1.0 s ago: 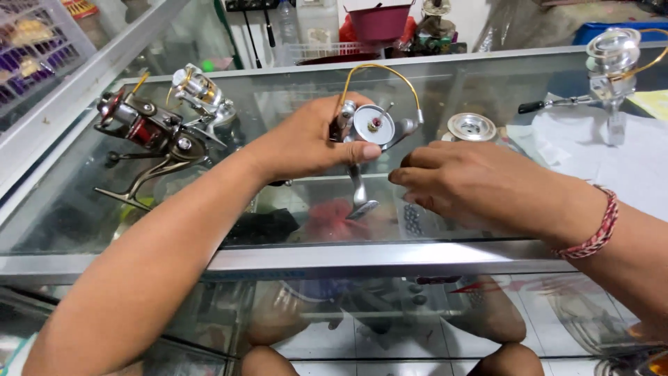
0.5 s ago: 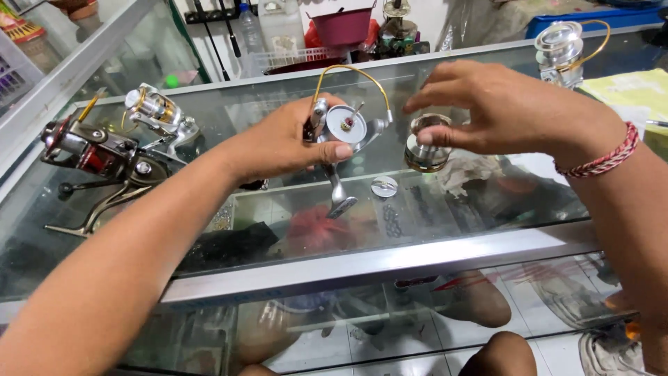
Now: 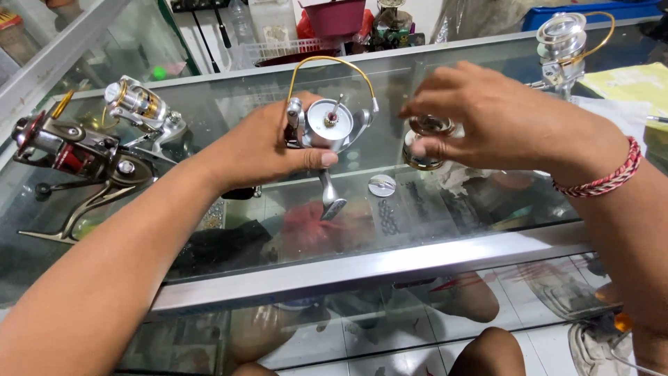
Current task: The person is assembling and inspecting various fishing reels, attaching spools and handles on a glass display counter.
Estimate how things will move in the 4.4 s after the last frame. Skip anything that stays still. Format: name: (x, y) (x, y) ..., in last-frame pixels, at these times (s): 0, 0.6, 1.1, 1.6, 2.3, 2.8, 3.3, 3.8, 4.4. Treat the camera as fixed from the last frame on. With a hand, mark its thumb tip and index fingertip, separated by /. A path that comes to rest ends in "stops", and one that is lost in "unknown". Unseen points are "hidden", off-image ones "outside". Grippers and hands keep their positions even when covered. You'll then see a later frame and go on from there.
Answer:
silver spinning reel with gold bail: (327, 136) (336, 147) (334, 143) (368, 142) (370, 135) (328, 135) (313, 149) stops
silver and gold spool: (427, 141) (419, 92) (403, 73) (427, 70) (416, 86) (363, 113) (339, 129) (332, 129) (313, 125)
left hand: (336, 163)/(334, 124) (353, 168)/(341, 144) (357, 155)/(335, 155) (402, 152)/(363, 168) (401, 136)/(364, 150) (332, 160)/(331, 140) (316, 179)/(316, 157) (311, 186)/(329, 157) (325, 175)/(337, 114)
right hand: (415, 157)/(404, 121) (429, 54)/(441, 44) (423, 33)/(418, 47) (435, 30)/(430, 41) (419, 50)/(422, 39) (398, 131)/(366, 77) (369, 151)/(338, 98) (390, 164)/(399, 159) (398, 200)/(367, 172)

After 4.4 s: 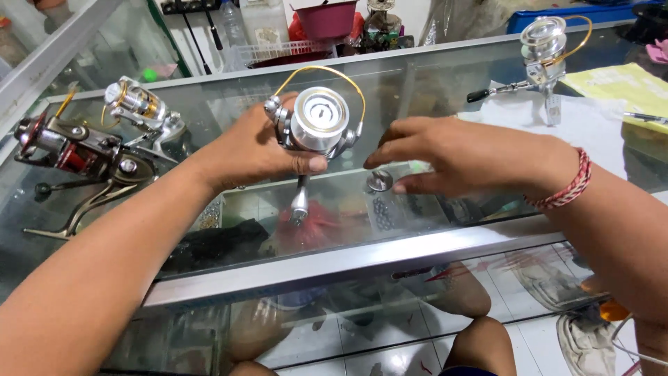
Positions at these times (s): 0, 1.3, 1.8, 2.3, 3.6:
round silver drag knob: (379, 181) (334, 105) (340, 104) stops
left hand: (328, 168)/(337, 112) (335, 172)/(334, 119) (337, 171)/(333, 120) stops
right hand: (396, 193)/(366, 167) (349, 122)/(336, 102) (368, 110)/(338, 97) (352, 99)/(349, 102) (359, 96)/(340, 87)

